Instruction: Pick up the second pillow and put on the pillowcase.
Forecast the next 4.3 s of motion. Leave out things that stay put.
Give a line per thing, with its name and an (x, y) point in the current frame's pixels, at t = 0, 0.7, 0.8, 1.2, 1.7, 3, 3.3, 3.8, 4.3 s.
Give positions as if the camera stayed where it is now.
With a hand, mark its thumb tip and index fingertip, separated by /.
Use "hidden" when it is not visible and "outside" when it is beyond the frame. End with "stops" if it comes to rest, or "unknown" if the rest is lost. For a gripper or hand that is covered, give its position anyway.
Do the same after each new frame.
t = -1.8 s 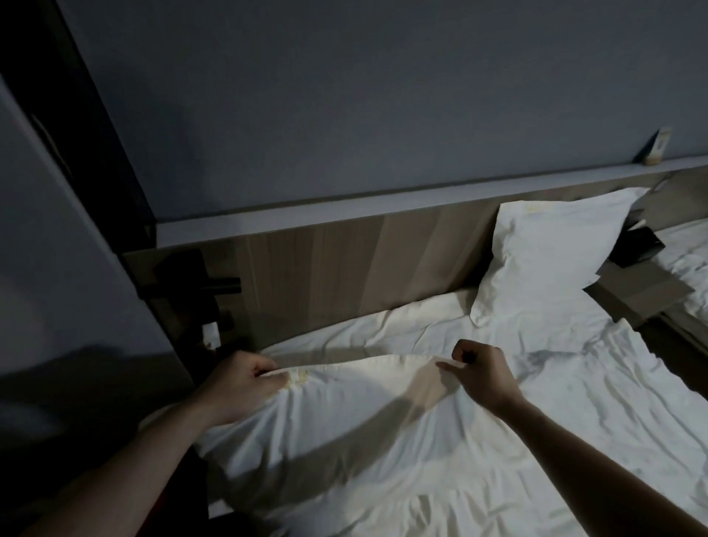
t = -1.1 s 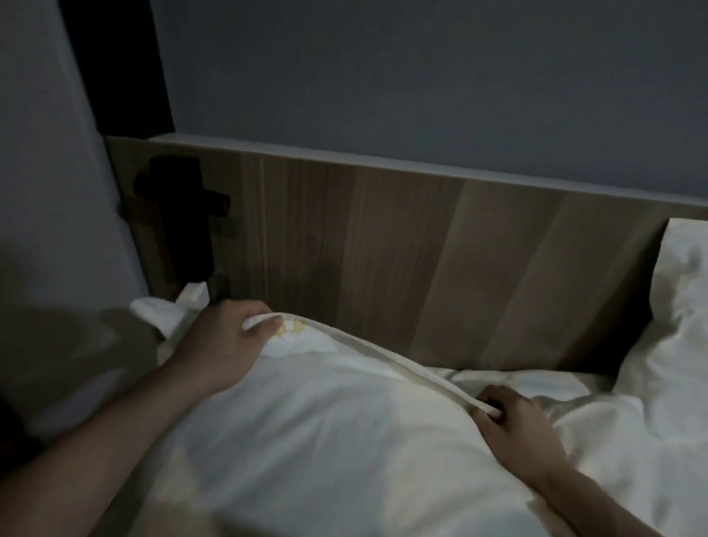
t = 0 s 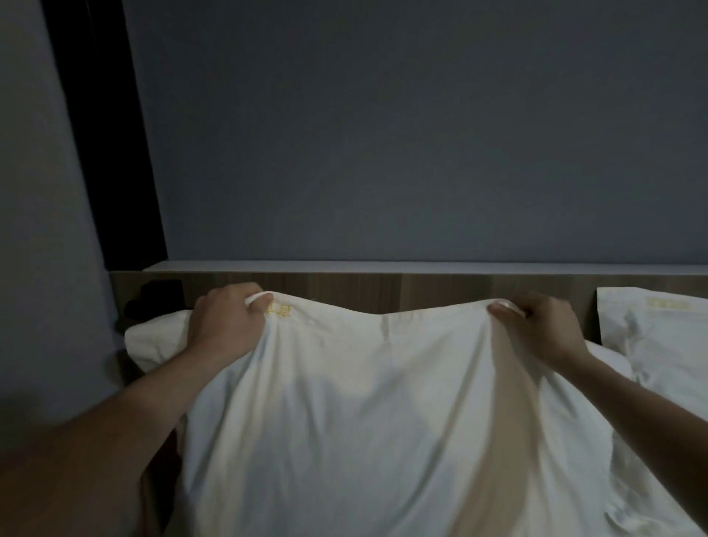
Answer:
white pillow with yellow lettering: (382, 437) (386, 410) (386, 412) (390, 407) (384, 407) (382, 403) (382, 408) stops
left hand: (267, 294)/(261, 308) (297, 285)/(286, 288) (297, 294)/(283, 295) (295, 295)/(286, 297) (315, 307)/(311, 297) (301, 301)/(295, 306) (292, 302)/(286, 298) (252, 304)/(251, 310) (250, 294)/(252, 297)
right hand: (493, 305)/(517, 331) (487, 301)/(491, 306) (483, 307)/(486, 314) (483, 307)/(487, 314) (539, 324)/(520, 316) (531, 291)/(527, 295) (513, 313)/(511, 302) (447, 329)/(453, 324) (427, 308)/(426, 312)

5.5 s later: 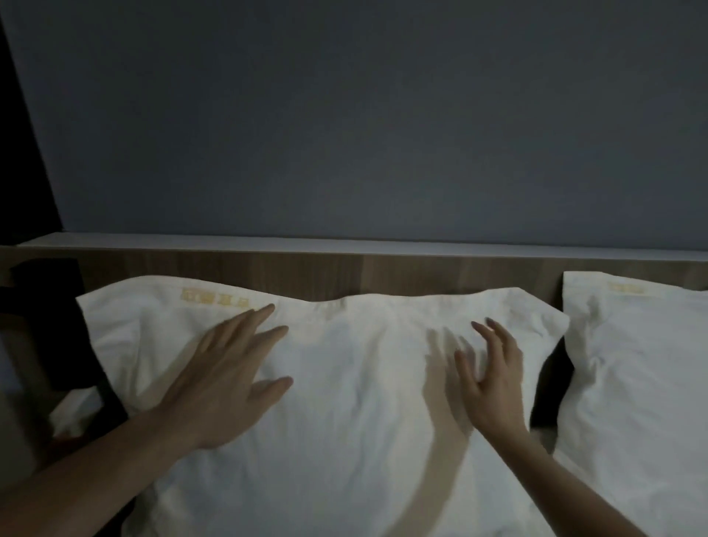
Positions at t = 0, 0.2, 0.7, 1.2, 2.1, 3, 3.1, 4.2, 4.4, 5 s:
white pillow with yellow lettering: (334, 419) (327, 423) (326, 428) (332, 434) (336, 431) (341, 435) (342, 437) (346, 425) (345, 425) (339, 416)
left hand: (287, 383)/(285, 332) (276, 430)/(276, 370) (262, 428)/(257, 372) (269, 407)/(265, 349) (276, 339)/(267, 321) (278, 329)/(272, 327) (271, 328)/(261, 325) (249, 338)/(243, 333) (235, 335)/(235, 320) (204, 298)/(201, 291)
right hand: (468, 361)/(484, 337) (520, 436)/(550, 429) (525, 432)/(517, 444) (509, 375)/(529, 358) (474, 299)/(472, 305) (397, 326)/(402, 310) (389, 327)/(391, 309) (420, 292)/(424, 301) stops

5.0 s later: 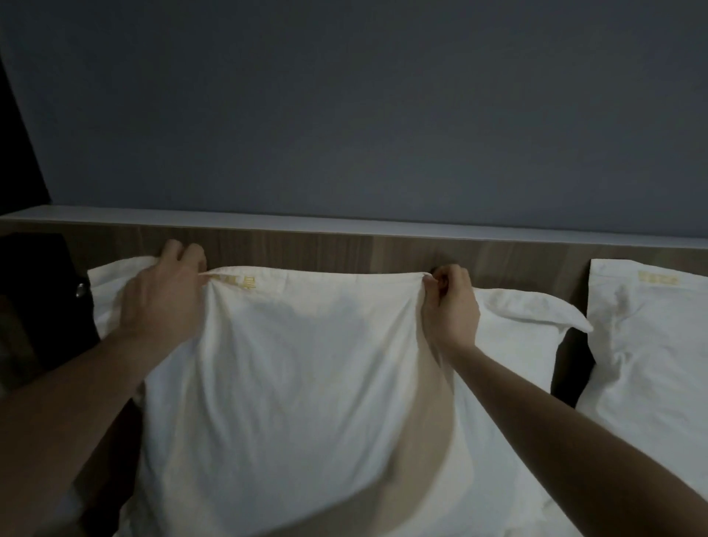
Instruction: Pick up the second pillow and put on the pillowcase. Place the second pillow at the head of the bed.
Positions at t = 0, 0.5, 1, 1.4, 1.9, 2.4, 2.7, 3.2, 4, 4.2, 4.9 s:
white pillow with yellow lettering: (343, 404) (345, 417) (340, 420) (333, 418) (333, 402) stops
left hand: (200, 279)/(197, 271) (253, 401)/(239, 351) (242, 404)/(224, 350) (246, 371)/(223, 324) (237, 385)/(220, 333) outside/(223, 513) outside outside unknown
right hand: (432, 276)/(435, 285) (430, 363)/(437, 333) (500, 336)/(522, 314) (507, 319)/(537, 287) (502, 338)/(514, 315) outside/(401, 503) outside outside unknown

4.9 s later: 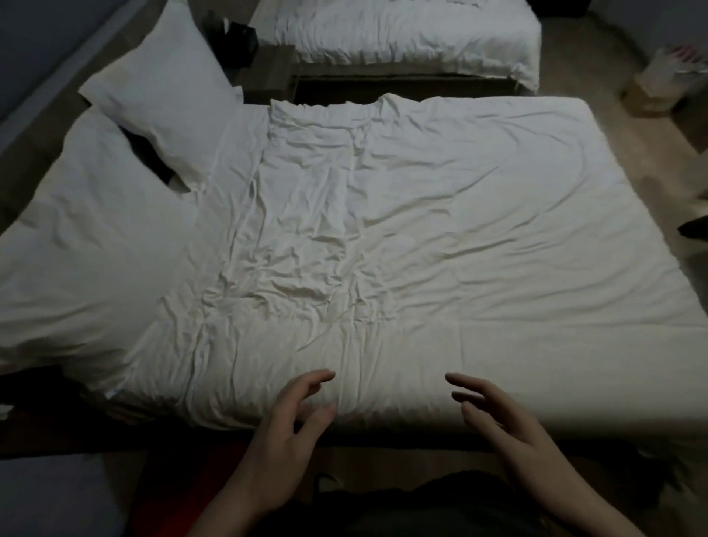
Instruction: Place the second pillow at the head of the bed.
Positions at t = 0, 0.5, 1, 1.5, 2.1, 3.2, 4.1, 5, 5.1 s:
left hand: (331, 402)/(334, 372) (605, 418)/(609, 386) outside outside outside outside outside outside outside
right hand: (465, 409)/(449, 376) outside outside outside outside outside outside outside outside

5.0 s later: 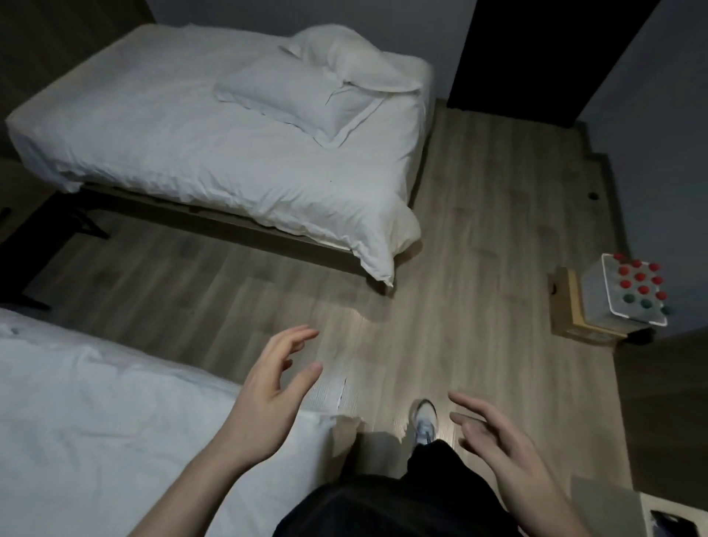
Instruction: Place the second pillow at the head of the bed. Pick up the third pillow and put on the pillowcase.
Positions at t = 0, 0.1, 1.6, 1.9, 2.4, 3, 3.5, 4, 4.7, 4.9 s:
white pillow with yellow lettering: (301, 95) (301, 95) (301, 95) (301, 95) (301, 95) (292, 93) (293, 102) (270, 135) (268, 138) (263, 132)
left hand: (315, 365)/(317, 334) (336, 337)/(334, 314) (268, 65)/(266, 68) (229, 60)/(231, 54) (235, 68)/(237, 67) (309, 99)/(306, 107) (311, 99)/(305, 110) (233, 112)/(233, 129) (236, 133)/(234, 137) (253, 127)/(251, 126)
right hand: (463, 430)/(446, 397) (469, 374)/(451, 351) (331, 66)/(323, 60) (294, 64)/(289, 60) (291, 68)/(288, 64) (338, 104)/(337, 105) (342, 104)/(348, 108) (298, 116)/(322, 136) (292, 137)/(308, 150) (282, 125)/(291, 137)

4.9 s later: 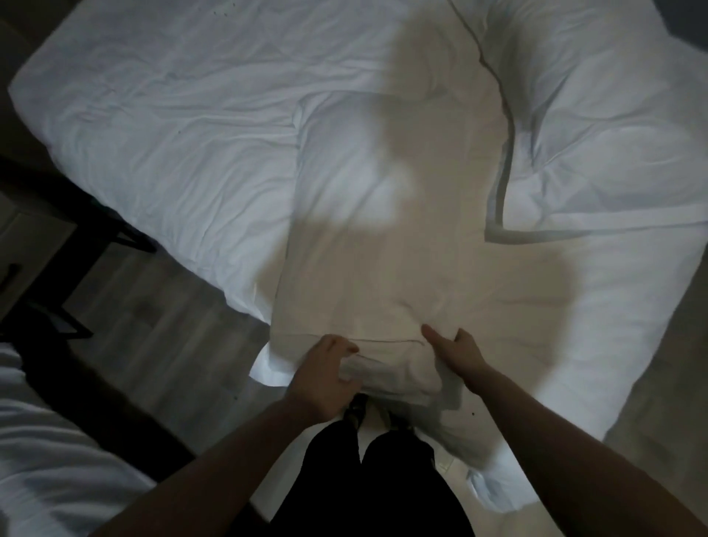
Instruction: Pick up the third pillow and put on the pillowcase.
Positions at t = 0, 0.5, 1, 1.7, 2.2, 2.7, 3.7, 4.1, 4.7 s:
white pillow with yellow lettering: (376, 249) (361, 216) (306, 212) (228, 184) (141, 143) (60, 79) (81, 97) (95, 98) (102, 98)
left hand: (362, 386)/(358, 352) (282, 379)/(278, 339) (140, 362)/(144, 333) outside outside outside outside outside outside
right hand: (422, 326)/(429, 331) (325, 319)/(329, 341) (262, 261)/(247, 223) (82, 175)/(100, 185) outside outside outside outside (11, 16)/(17, 13)

